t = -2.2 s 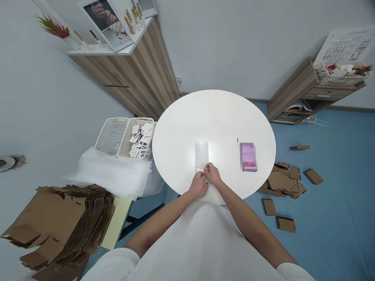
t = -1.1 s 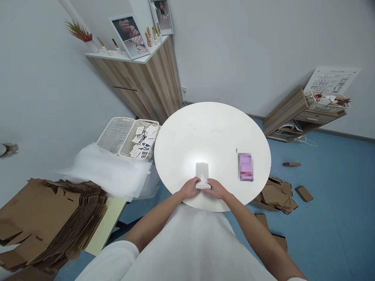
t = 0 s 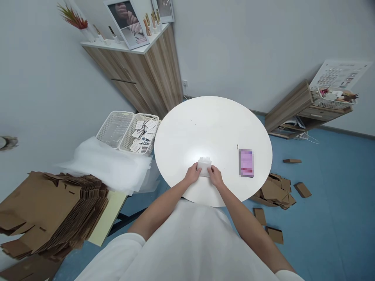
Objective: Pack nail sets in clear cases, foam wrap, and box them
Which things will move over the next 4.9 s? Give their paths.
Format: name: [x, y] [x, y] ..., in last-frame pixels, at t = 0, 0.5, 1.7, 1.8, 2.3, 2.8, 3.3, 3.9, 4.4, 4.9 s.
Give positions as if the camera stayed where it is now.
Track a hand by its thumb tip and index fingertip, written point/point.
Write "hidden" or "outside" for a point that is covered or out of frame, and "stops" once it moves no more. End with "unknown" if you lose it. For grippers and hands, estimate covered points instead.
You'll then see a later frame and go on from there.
white foam-wrapped nail case: [204, 168] [204, 166] [165, 138] stops
brown cardboard mailer box: [38, 208] [38, 208] [38, 208] [38, 208] [38, 208] [38, 208] [38, 208] [42, 210] [29, 210] [21, 214]
left hand: [200, 169]/[201, 165] [200, 167]/[196, 162] [162, 151]/[161, 140] [161, 151]/[160, 140] [162, 156]/[160, 145] [147, 179]/[148, 172] [87, 205]/[86, 199] [61, 230]/[55, 223] [53, 225]/[56, 217] [45, 226]/[58, 220]
right hand: [210, 168]/[208, 168] [209, 170]/[211, 165] [167, 145]/[170, 139] [165, 144]/[169, 138] [168, 148]/[173, 141] [165, 160]/[167, 158] [112, 183]/[114, 178] [76, 191]/[74, 185] [59, 183]/[64, 183] [43, 199]/[52, 193]

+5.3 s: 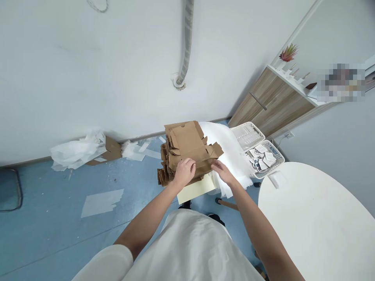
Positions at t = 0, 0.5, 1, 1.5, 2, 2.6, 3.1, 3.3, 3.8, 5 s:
brown cardboard mailer box: [191, 146] [196, 146] [231, 147] [300, 199] [319, 254] [314, 249] [314, 248] [311, 248] [311, 244] [302, 243]
left hand: [194, 165]/[197, 165] [202, 171]/[198, 159] [202, 156]/[190, 148] [262, 185]/[260, 181] [291, 229]/[289, 226] [288, 224]/[288, 217] [279, 251]/[288, 246] [280, 244]/[286, 245] [290, 246]/[310, 240] [275, 224]/[276, 219]
right hand: [214, 165]/[213, 161] [224, 152]/[222, 146] [255, 162]/[253, 157] [336, 242]/[330, 233] outside outside [338, 277]/[341, 274] [335, 266]/[334, 259] [332, 264]/[327, 255] [294, 268]/[310, 252]

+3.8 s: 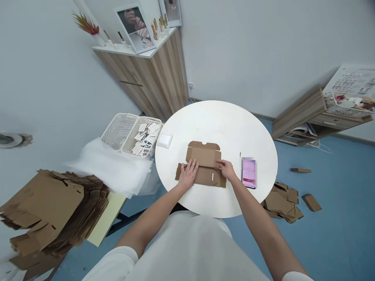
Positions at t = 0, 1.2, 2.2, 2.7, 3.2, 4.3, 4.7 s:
brown cardboard mailer box: [203, 165] [199, 172] [194, 174] [193, 172] [197, 172] [201, 175] [205, 176]
left hand: [193, 181]/[200, 164] [177, 178]/[179, 172] [178, 178]/[178, 177] [181, 186]/[179, 167] [181, 192]/[186, 169] [188, 197]/[192, 172] [192, 196]/[192, 170]
right hand: [219, 165]/[216, 161] [203, 192]/[204, 172] [193, 197]/[197, 173] [194, 194]/[196, 172] [209, 189]/[221, 181] [208, 189]/[212, 189] [214, 193]/[215, 192]

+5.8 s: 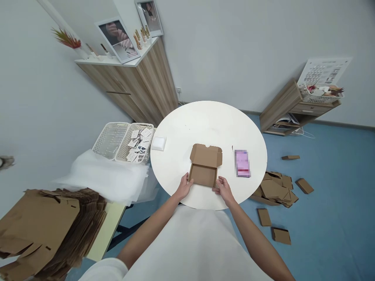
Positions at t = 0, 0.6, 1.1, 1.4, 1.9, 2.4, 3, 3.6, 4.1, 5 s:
white foam-wrapped nail case: [159, 144] [159, 144] [159, 144] [159, 143] [164, 147] [167, 156] [199, 170] [205, 171] stops
brown cardboard mailer box: [205, 166] [207, 163] [207, 160] [207, 160] [207, 160] [207, 160] [207, 160] [207, 160] [207, 160] [207, 157]
left hand: [192, 180]/[188, 173] [195, 177]/[191, 170] [165, 160]/[162, 156] [159, 147]/[154, 143] [160, 150]/[160, 149] [163, 159]/[165, 158] [196, 172]/[197, 170] [198, 175]/[200, 172] unknown
right hand: [217, 180]/[218, 177] [219, 176]/[219, 174] [186, 166]/[188, 163] [165, 151]/[169, 149] [168, 149]/[171, 147] [172, 159]/[175, 158] [205, 175]/[207, 171] [211, 176]/[210, 171] [211, 175]/[209, 172] [227, 153]/[219, 150]

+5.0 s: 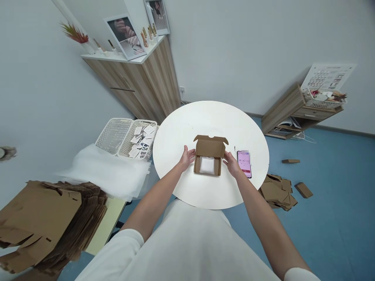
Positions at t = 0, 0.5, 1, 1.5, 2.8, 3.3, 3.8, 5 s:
brown cardboard mailer box: [209, 156] [207, 167] [206, 170] [206, 170] [207, 163] [207, 161] [205, 161] [204, 165]
left hand: [185, 147]/[196, 150] [187, 155]/[196, 160] [195, 171]/[190, 166] [192, 179]/[193, 171] [193, 160]/[193, 166] [193, 157]/[195, 154] [192, 154]/[194, 153] [191, 162]/[192, 158]
right hand: [230, 152]/[222, 149] [231, 160]/[220, 161] [219, 174]/[220, 171] [220, 183]/[220, 175] [220, 160]/[218, 164] [219, 158]/[218, 161] [219, 158]/[217, 161] [217, 167]/[217, 160]

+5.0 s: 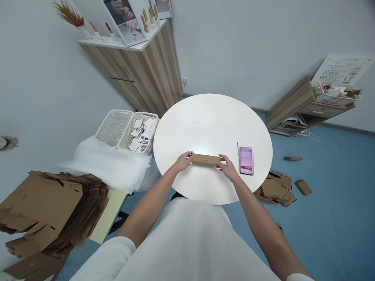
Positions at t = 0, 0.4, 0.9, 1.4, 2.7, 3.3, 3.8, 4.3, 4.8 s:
brown cardboard mailer box: [206, 160] [205, 172] [208, 178] [208, 178] [281, 189] [281, 189] [281, 189] hidden hidden
left hand: [192, 158]/[194, 154] [196, 176]/[192, 172] [194, 176]/[190, 165] [193, 176]/[192, 165] [306, 219]/[304, 201] [220, 185]/[218, 179] [197, 178]/[195, 173] [178, 189]/[174, 181] [134, 158]/[135, 155]
right hand: [219, 164]/[219, 157] [214, 181]/[216, 177] [216, 177]/[218, 174] [213, 186]/[217, 178] [307, 223]/[311, 218] [244, 175]/[246, 167] [234, 170]/[238, 164] [195, 177]/[193, 171] [154, 158]/[154, 155]

